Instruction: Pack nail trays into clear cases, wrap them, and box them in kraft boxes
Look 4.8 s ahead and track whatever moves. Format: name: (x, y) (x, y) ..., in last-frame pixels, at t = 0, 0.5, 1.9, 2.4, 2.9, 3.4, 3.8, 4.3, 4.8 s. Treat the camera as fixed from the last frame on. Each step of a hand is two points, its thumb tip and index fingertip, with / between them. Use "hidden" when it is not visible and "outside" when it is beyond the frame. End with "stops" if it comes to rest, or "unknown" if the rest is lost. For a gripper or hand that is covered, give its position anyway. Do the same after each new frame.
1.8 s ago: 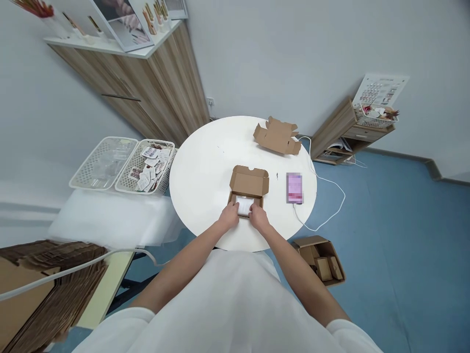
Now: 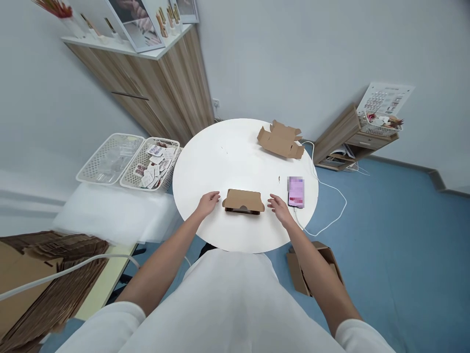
folded kraft mailer box: (243, 201) (236, 205) (223, 207) (223, 207) (223, 209) (227, 209) (232, 213) (234, 214) (258, 223)
left hand: (218, 196)/(220, 193) (224, 208)/(221, 202) (210, 204)/(212, 199) (207, 200)/(213, 196) (208, 205)/(212, 198) (209, 218)/(215, 211) (217, 220)/(215, 207) (221, 220)/(221, 207) (246, 225)/(244, 212)
right hand: (271, 202)/(269, 195) (250, 212)/(252, 204) (240, 205)/(236, 210) (241, 209)/(242, 201) (239, 211)/(242, 205) (240, 224)/(246, 214) (246, 225)/(253, 220) (247, 226)/(250, 219) (270, 238)/(269, 234)

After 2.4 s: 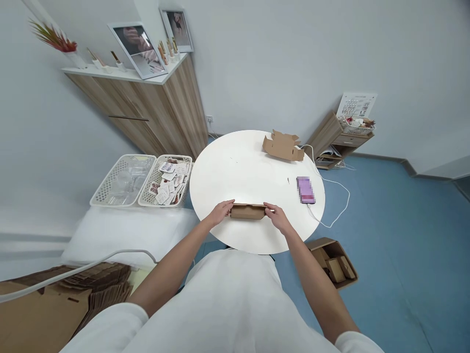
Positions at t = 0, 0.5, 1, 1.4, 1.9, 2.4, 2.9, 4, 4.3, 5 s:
folded kraft mailer box: (248, 211) (247, 212) (250, 213) (254, 216) (255, 217) (280, 221) (387, 271) hidden hidden hidden
left hand: (233, 205)/(236, 202) (234, 211)/(234, 204) (234, 224)/(239, 216) (242, 225)/(236, 214) (245, 224)/(242, 212) (271, 225)/(265, 213) (378, 270)/(373, 250) (338, 245)/(335, 236) (275, 235)/(272, 225) (207, 238)/(205, 229)
right hand: (266, 210)/(263, 203) (264, 212)/(263, 206) (266, 225)/(268, 214) (270, 225)/(274, 220) (270, 226)/(270, 220) (294, 234)/(292, 231) (393, 291)/(396, 290) (358, 259)/(352, 252) (303, 236)/(298, 230) (233, 225)/(230, 218)

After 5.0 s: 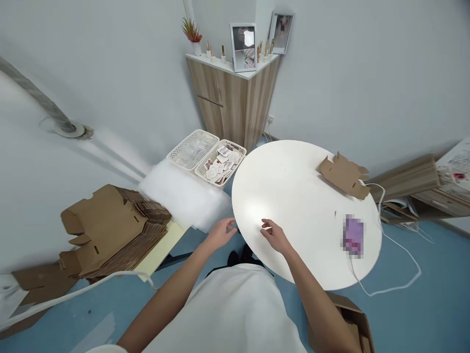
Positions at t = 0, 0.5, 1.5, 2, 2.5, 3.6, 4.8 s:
white tray of pink press-on nails: hidden hidden (214, 176) (216, 169) (227, 179) (303, 242) (305, 245)
left hand: (237, 229)/(237, 220) (217, 192)/(217, 187) (212, 181)/(213, 176) (218, 174)/(212, 162) (228, 188)/(225, 174) (295, 241)/(293, 244) (299, 254)/(306, 234)
right hand: (264, 230)/(262, 221) (234, 195)/(233, 188) (215, 180)/(217, 175) (221, 170)/(222, 169) (233, 175)/(233, 176) (312, 240)/(308, 233) (309, 260)/(313, 239)

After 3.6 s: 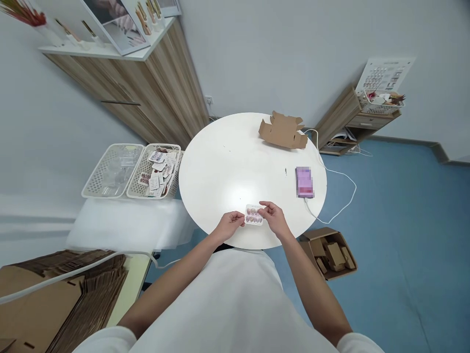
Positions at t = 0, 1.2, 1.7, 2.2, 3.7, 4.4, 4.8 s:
white tray of pink press-on nails: (254, 215) (256, 216) (252, 208) (238, 206) (197, 190) (196, 185) (195, 184)
left hand: (246, 218)/(246, 220) (252, 228)/(255, 206) (249, 221)/(248, 200) (236, 216)/(233, 197) (191, 201)/(190, 188) stops
right hand: (259, 210)/(258, 204) (264, 228)/(264, 207) unknown

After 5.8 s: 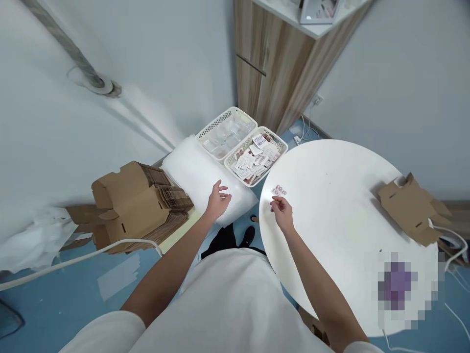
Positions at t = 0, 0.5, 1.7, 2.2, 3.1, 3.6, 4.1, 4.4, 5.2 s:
clear hinged plastic case: hidden (221, 146) (238, 150) (293, 242) (335, 297) (338, 280) (351, 288) (351, 290) (356, 300)
left hand: (231, 195)/(222, 181) (214, 146)/(210, 137) (230, 146)/(230, 142) (283, 243)/(281, 238) (332, 293)/(327, 284) (331, 282)/(320, 276) (336, 299)/(352, 268) (335, 297)/(350, 273) (345, 314)/(356, 284)
right hand: (274, 203)/(273, 198) (224, 149)/(227, 142) (244, 151)/(247, 150) (310, 259)/(309, 237) (344, 296)/(338, 284) (351, 294)/(350, 286) (369, 303)/(367, 301) (361, 316)/(364, 293) (354, 325)/(364, 305)

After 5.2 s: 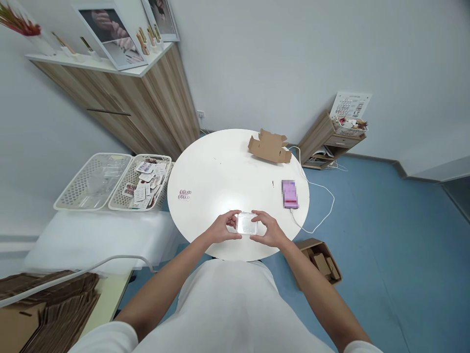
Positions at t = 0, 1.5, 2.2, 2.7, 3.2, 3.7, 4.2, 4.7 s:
clear hinged plastic case: (247, 224) (241, 220) (237, 217) (237, 218) (237, 209) stops
left hand: (242, 238)/(243, 214) (230, 233)/(231, 226) (226, 231)/(227, 226) (228, 236)/(228, 227) (231, 229)/(228, 218) (223, 233)/(223, 223) (173, 207)/(172, 197) (178, 205)/(178, 187)
right hand: (253, 240)/(252, 223) (253, 214)/(246, 217) (240, 234)/(244, 227) (242, 238)/(244, 229) (242, 229)/(243, 218) (242, 227)/(248, 216) (211, 217)/(212, 212) (186, 207)/(195, 190)

